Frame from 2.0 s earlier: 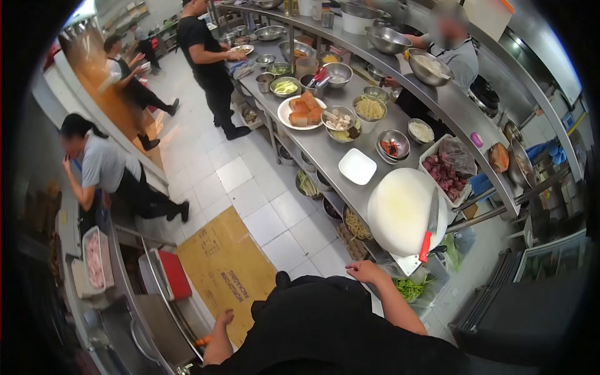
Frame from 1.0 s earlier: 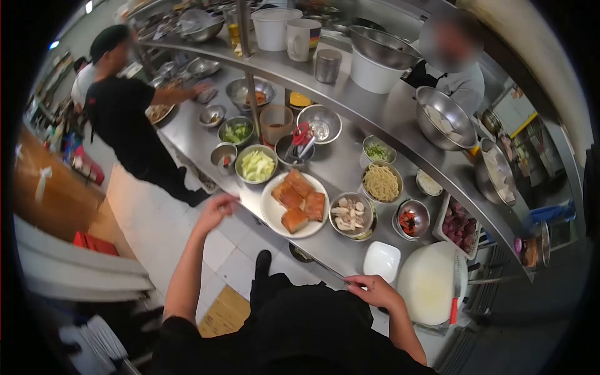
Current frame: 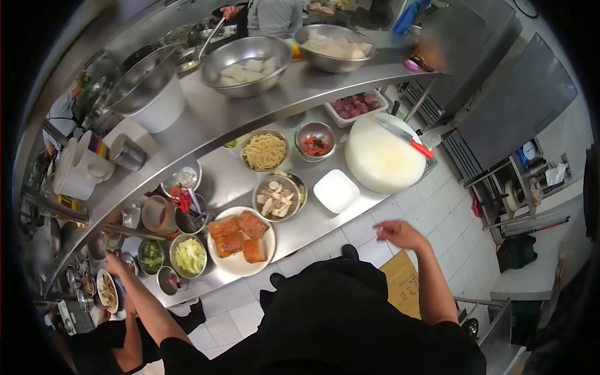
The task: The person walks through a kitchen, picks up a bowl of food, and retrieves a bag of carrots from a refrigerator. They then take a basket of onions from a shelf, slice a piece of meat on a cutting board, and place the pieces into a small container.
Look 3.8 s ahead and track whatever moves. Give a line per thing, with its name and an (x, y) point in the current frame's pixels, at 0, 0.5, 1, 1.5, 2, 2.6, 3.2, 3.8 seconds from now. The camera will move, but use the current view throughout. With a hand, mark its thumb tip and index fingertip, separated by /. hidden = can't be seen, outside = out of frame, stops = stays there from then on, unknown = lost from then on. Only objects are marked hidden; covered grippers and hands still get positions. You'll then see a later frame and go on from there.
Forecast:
red-handled knife: (403, 136) (398, 135) (417, 148) (420, 156) (412, 153) (409, 163) (423, 154) (460, 154)
steel strainer bowl: (103, 243) (156, 288) (341, 168) (388, 118) (218, 279) (111, 237) (166, 193) hidden
roast pork belly block: (145, 255) (157, 279) (326, 168) (382, 142) stops
left hand: (106, 249)/(110, 251) (156, 315)/(157, 315) (315, 204)/(307, 195) (381, 120)/(376, 121) (200, 319)/(197, 312) (111, 245)/(114, 244) (232, 255)/(229, 253) (458, 111)/(455, 104)
right hand: (380, 235)/(375, 229) (421, 152)/(423, 141) (438, 167)/(437, 157) (438, 176)/(438, 167) (421, 174)/(424, 166) (416, 185)/(418, 176) (441, 176)/(441, 165) (471, 172)/(472, 164)

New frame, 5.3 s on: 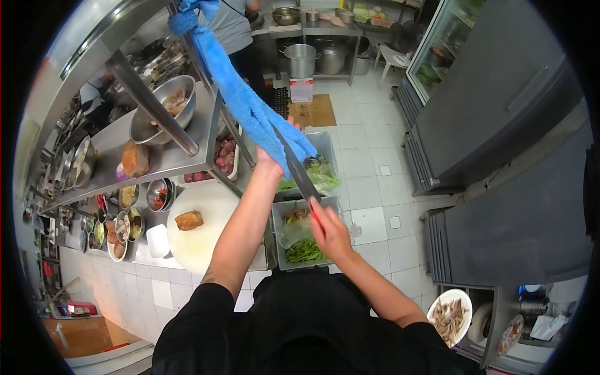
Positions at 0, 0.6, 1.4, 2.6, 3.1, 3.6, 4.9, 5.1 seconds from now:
red-handled knife: (299, 174) (286, 161) (251, 264) (210, 241) (189, 254) (191, 257) (196, 242) (191, 242)
roast pork belly block: (188, 220) (188, 220) (194, 222) (205, 237) stops
left hand: (259, 121)/(280, 115) (249, 125)/(283, 112) (183, 230)/(180, 219) (188, 250)/(178, 232) (185, 242)/(179, 233) stops
right hand: (314, 221)/(314, 200) (298, 181)/(297, 192) (261, 290)/(267, 300) (227, 270)/(230, 261) (202, 283)/(205, 276) (203, 286)/(206, 280) (209, 269)/(215, 264) (206, 270)/(212, 266)

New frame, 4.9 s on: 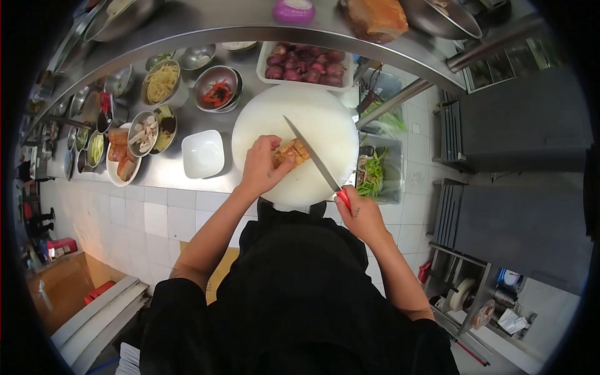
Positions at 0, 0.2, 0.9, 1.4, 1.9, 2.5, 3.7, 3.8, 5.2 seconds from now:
red-handled knife: (317, 161) (310, 160) (326, 185) (326, 185) (311, 188) (283, 157) (296, 190) (296, 192) (308, 160)
left hand: (290, 158)/(278, 143) (290, 159)/(277, 146) (279, 172)/(290, 160) (290, 167)/(288, 144) (282, 166)/(271, 155) (282, 166)/(273, 155) (273, 169)/(265, 161) (273, 170)/(265, 161) (280, 180)/(267, 162)
right hand: (339, 200)/(346, 194) (334, 202)/(343, 197) (348, 221)/(357, 218) (348, 224)/(355, 217) (339, 235)/(345, 223) (307, 196)/(317, 195) (322, 238)/(328, 227) (322, 239)/(328, 230) (324, 206)/(330, 194)

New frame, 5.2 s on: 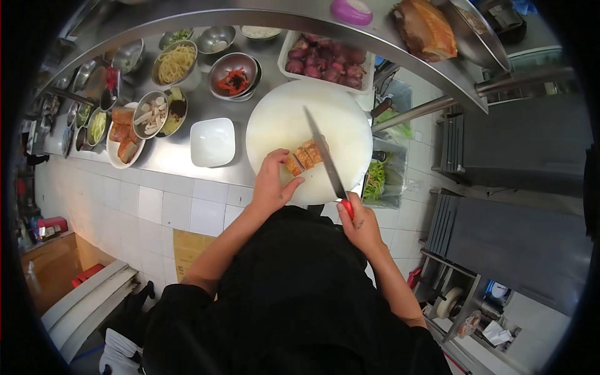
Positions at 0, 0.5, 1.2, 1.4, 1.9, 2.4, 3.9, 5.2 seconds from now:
red-handled knife: (327, 159) (360, 171) (359, 171) (360, 171) (359, 170) (359, 171) (364, 161) (354, 147)
roast pork belly block: (304, 157) (322, 147) (322, 147) (322, 147) (322, 147) (322, 147) hidden (356, 149)
pork belly slice: hidden (296, 166) (295, 169) (294, 169) (268, 123) stops
pork belly slice: hidden (316, 152) (316, 152) (316, 152) (312, 156) (289, 162) stops
left hand: (297, 177)/(286, 157) (283, 112)/(303, 100) (296, 188)/(294, 146) (289, 184)/(300, 147) (306, 181)/(310, 156) (289, 176)/(291, 145) (332, 167)/(339, 147) (350, 163)/(357, 159)
right hand: (340, 207)/(346, 196) (361, 209)/(366, 203) (362, 209)/(367, 203) (361, 210)/(366, 203) (360, 211)/(367, 205) (361, 211)/(367, 205) (374, 198)/(381, 197) (368, 184)/(374, 182)

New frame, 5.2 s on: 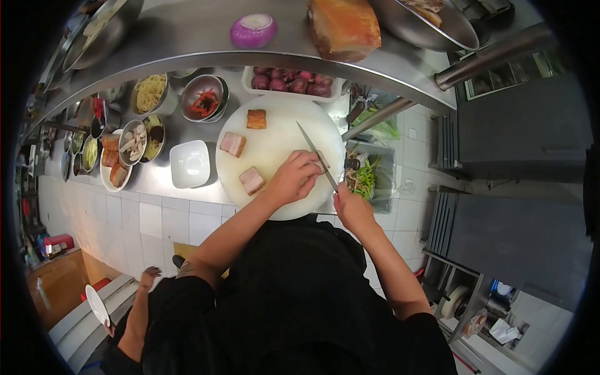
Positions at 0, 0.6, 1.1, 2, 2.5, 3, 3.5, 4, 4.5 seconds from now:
red-handled knife: (319, 159) (333, 183) (335, 192) (329, 173) (330, 195) (320, 177) (339, 158) (351, 186) (358, 191)
roast pork belly block: (318, 162) (316, 162) (317, 161) (314, 164) (316, 162) (316, 161) (315, 162) (322, 163) (323, 147)
left hand: (314, 177)/(319, 173) (310, 179)/(312, 169) (311, 177)/(313, 172) (308, 179)/(307, 168) (307, 179)/(308, 173) (307, 176)/(308, 172) (315, 180)/(313, 154) (325, 178)/(324, 145) (309, 147)/(333, 146)
right hand: (336, 197)/(343, 194) (354, 226)/(362, 225) (355, 235)/(363, 235) (349, 218)/(357, 217) (349, 237)/(357, 236) (339, 217)/(346, 214) (347, 198)/(356, 199) (355, 222)/(365, 225) (360, 229)/(369, 232)

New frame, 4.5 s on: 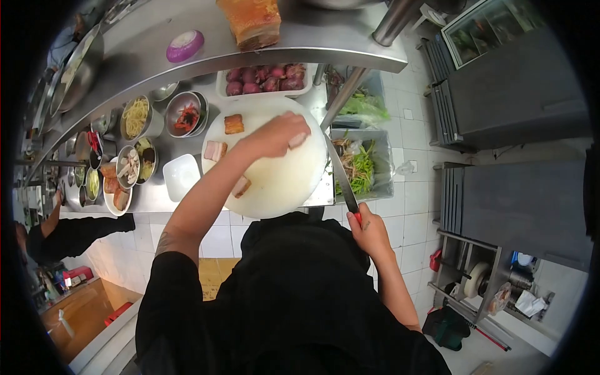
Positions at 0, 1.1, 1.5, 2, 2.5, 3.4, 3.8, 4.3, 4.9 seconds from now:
red-handled knife: (342, 176) (325, 181) (313, 190) (288, 165) (302, 180) (276, 160) (293, 174) (304, 197) (271, 161)
roast pork belly block: (298, 138) (288, 127) stops
pork belly slice: (241, 187) (287, 170) stops
left hand: (284, 140)/(307, 135) (288, 184)/(278, 163) (284, 184)/(285, 174) (282, 184)/(286, 174) (277, 186)/(278, 176) (280, 185)/(281, 178) (271, 186)/(271, 177) (277, 186)/(278, 181) (277, 186)/(278, 181)
right hand: (350, 215)/(360, 217) (349, 219)/(356, 217) (341, 224)/(348, 221) (315, 198)/(321, 195) (332, 218)/(340, 214) (301, 193)/(307, 188) (321, 212)/(328, 208) (328, 234)/(338, 232) (295, 193)/(301, 190)

